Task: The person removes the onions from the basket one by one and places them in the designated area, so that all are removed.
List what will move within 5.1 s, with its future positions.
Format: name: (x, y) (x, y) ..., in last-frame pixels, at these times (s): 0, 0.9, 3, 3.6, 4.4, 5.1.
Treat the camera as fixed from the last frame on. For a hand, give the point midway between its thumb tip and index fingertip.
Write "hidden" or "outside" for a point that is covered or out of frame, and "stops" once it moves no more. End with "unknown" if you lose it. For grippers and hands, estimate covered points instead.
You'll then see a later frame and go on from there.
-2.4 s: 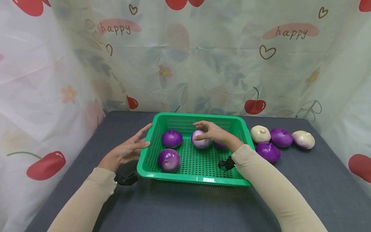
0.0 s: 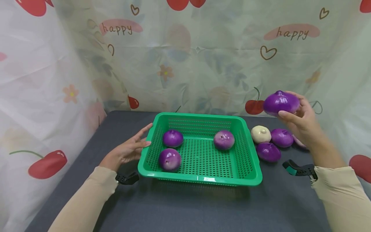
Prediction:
purple onion with pale underside: (281, 104) hidden (292, 155) stops
purple and cream onion: (224, 140) (224, 140) (224, 140) (224, 140) (224, 140) (211, 145)

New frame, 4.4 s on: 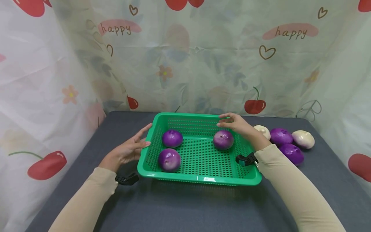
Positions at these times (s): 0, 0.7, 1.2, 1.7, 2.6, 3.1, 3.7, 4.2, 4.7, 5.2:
purple and cream onion: (223, 140) (211, 145) (208, 139) (218, 121) (277, 129) (301, 135) (321, 146) (318, 156) stops
right hand: (217, 121) (207, 142) (206, 137) (216, 119) (271, 126) (293, 135) (313, 141) (312, 154) stops

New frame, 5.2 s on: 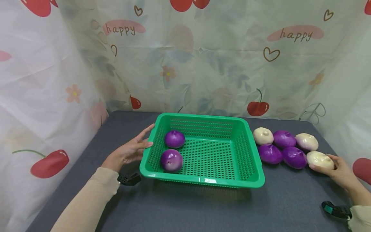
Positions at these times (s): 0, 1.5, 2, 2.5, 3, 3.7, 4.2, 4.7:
purple and cream onion: (172, 161) (172, 161) (172, 161) (172, 161) (172, 161) (169, 165) (169, 161) (182, 141)
right hand: (313, 158) (248, 111) (191, 135) (175, 145) (172, 147) (170, 161) (169, 157) (182, 138)

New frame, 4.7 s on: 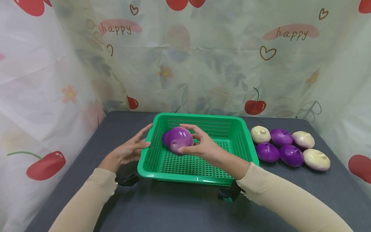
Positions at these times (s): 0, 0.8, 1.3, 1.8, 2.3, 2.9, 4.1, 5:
purple and cream onion: (180, 140) (254, 121) (279, 137) (285, 160) (276, 170) (275, 173) (275, 174) (273, 175)
right hand: (180, 137) (254, 113) (280, 131) (279, 156) (270, 167) (268, 169) (268, 168) (271, 166)

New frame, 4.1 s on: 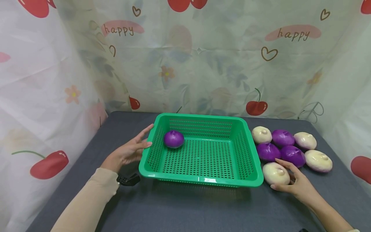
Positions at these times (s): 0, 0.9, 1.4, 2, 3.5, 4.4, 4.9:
deep purple onion: (174, 139) (174, 139) (174, 139) (174, 139) (173, 147) (218, 110) (280, 123)
right hand: (270, 169) (273, 166) (271, 135) (210, 114) (172, 144) (217, 110) (277, 123)

